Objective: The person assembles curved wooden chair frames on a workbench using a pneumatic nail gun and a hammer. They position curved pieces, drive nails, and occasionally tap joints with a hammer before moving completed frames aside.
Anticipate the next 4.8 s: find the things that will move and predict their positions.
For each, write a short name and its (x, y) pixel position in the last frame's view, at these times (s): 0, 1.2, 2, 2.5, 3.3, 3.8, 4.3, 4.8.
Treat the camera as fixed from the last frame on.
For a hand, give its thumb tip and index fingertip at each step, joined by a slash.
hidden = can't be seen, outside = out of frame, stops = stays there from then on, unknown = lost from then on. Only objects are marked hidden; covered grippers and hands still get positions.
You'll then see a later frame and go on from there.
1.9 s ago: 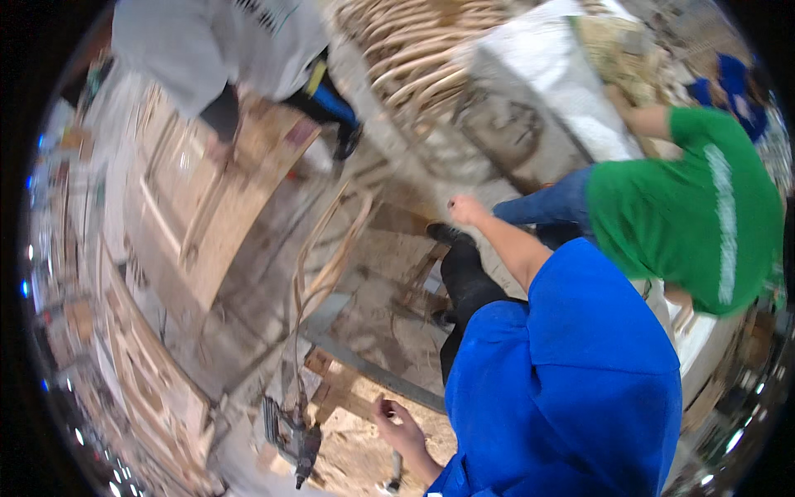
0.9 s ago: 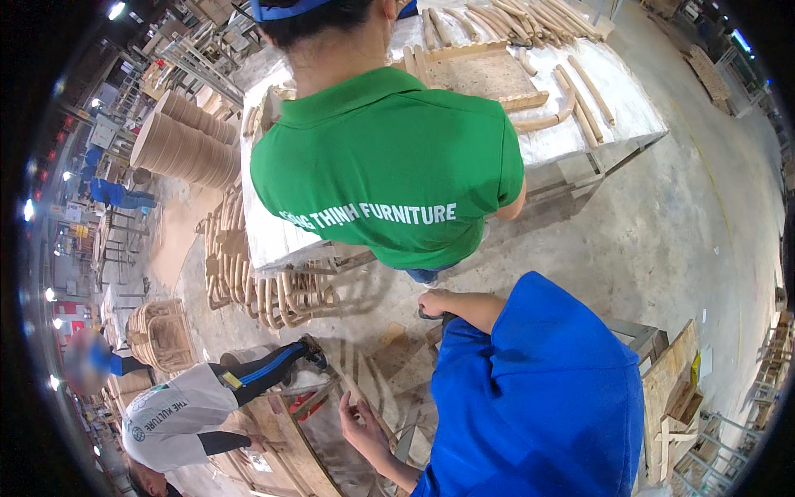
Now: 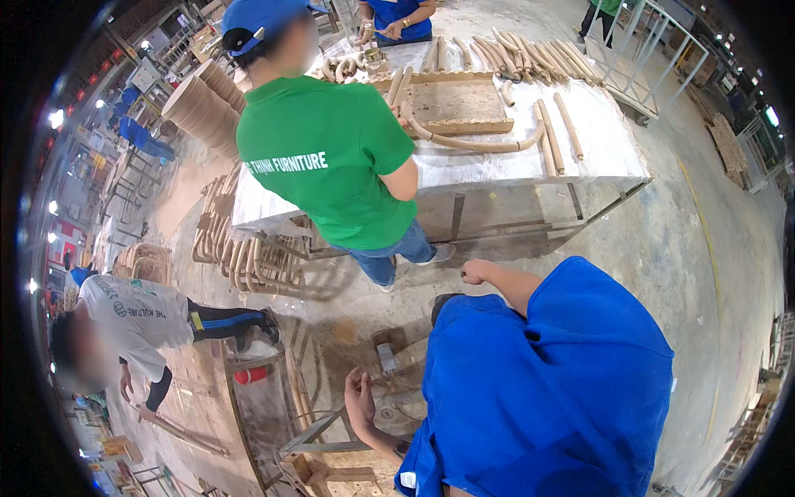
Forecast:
U-shaped curved wooden piece: (472, 145) (476, 150) (485, 98) (547, 139) outside outside outside outside
left hand: (365, 371)/(358, 366) (478, 294)/(465, 301) (484, 257)/(472, 255) (503, 248)/(441, 237) outside outside outside outside
right hand: (465, 282)/(464, 281) (453, 168)/(451, 163) (482, 119)/(484, 111) (589, 66)/(576, 56) outside outside (296, 476)/(291, 485) (342, 490)/outside

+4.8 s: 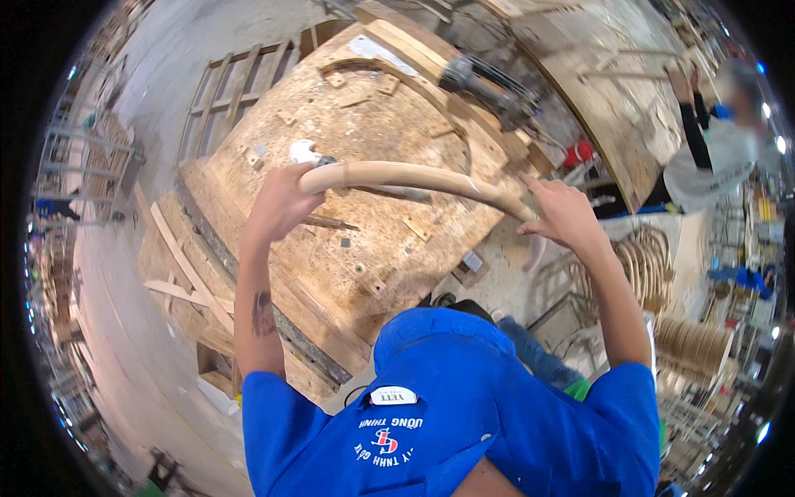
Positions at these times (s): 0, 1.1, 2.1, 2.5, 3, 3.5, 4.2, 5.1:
U-shaped curved wooden piece: (416, 176) (385, 79) (450, 177) stops
slightly curved wooden rail: hidden hidden hidden hidden (519, 496) (519, 496) outside (402, 220)
slightly curved wooden rail: hidden hidden hidden hidden outside outside outside (508, 171)
left hand: (321, 194)/(319, 180) (335, 239)/(336, 232) (347, 255)/(350, 244) (430, 238)/(431, 229) (479, 377)/(481, 368) (432, 391)/(422, 374) (490, 386)/(493, 377) (395, 251)/(381, 239)
right hand: (520, 230)/(527, 177) (401, 92)/(402, 75) (408, 172)/(411, 165) (483, 316)/(485, 309) (466, 419)/(468, 414) (518, 486)/(511, 492) outside (488, 198)/(501, 198)

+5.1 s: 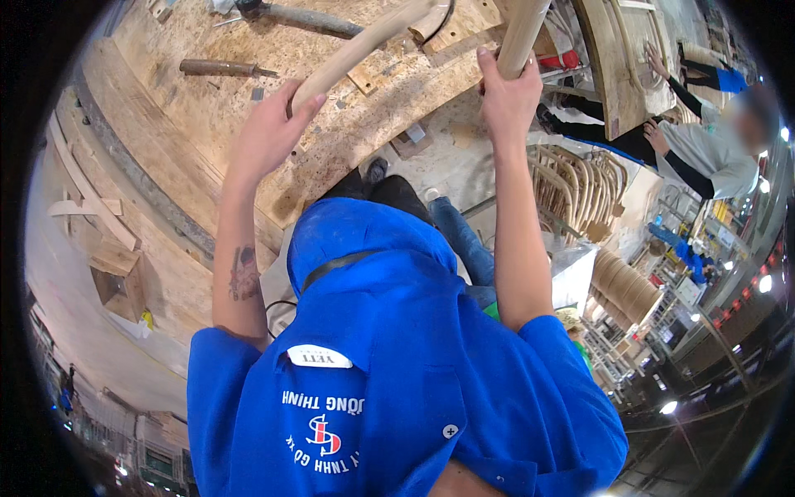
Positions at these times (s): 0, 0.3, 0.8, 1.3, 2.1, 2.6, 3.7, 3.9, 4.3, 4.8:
U-shaped curved wooden piece: (431, 20) (431, 20) (431, 20) (431, 20) (431, 20) (431, 20) outside outside outside outside
slightly curved wooden rail: (345, 58) (329, 100) (332, 102) (336, 94) (331, 95) (335, 94) (331, 104) stops
slightly curved wooden rail: (524, 27) outside (453, 1) (455, 5) outside outside outside outside outside outside
left hand: (326, 97)/(310, 82) (337, 109)/(321, 94) (347, 108)/(332, 90) (341, 103)/(329, 84) (344, 101)/(334, 82) (347, 98)/(330, 72) outside outside outside outside
right hand: (481, 52)/(496, 58) (452, 19)/(479, 18) (428, 23)/(464, 18) (429, 26)/(464, 22) (431, 25)/(462, 19) (437, 25)/(465, 21) unknown

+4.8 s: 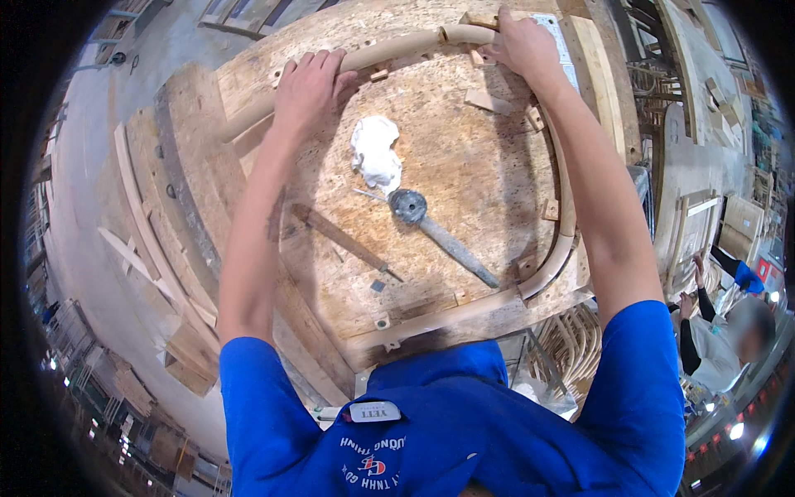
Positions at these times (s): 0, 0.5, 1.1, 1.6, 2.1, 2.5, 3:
U-shaped curved wooden piece: (554, 130) (553, 135) (568, 132) (566, 172) stops
slightly curved wooden rail: (325, 68) (330, 69) (334, 61) (334, 68) (291, 81) (279, 85) hidden
left hand: (351, 76)/(340, 52) (348, 72)/(339, 51) (363, 60)/(357, 37) (368, 56)/(359, 33) (355, 67)/(362, 41) (351, 57)/(346, 36) unknown
right hand: (488, 45)/(505, 30) (484, 45)/(506, 14) (490, 45)/(510, 12) (425, 298)/(434, 292) (418, 295)/(429, 284) stops

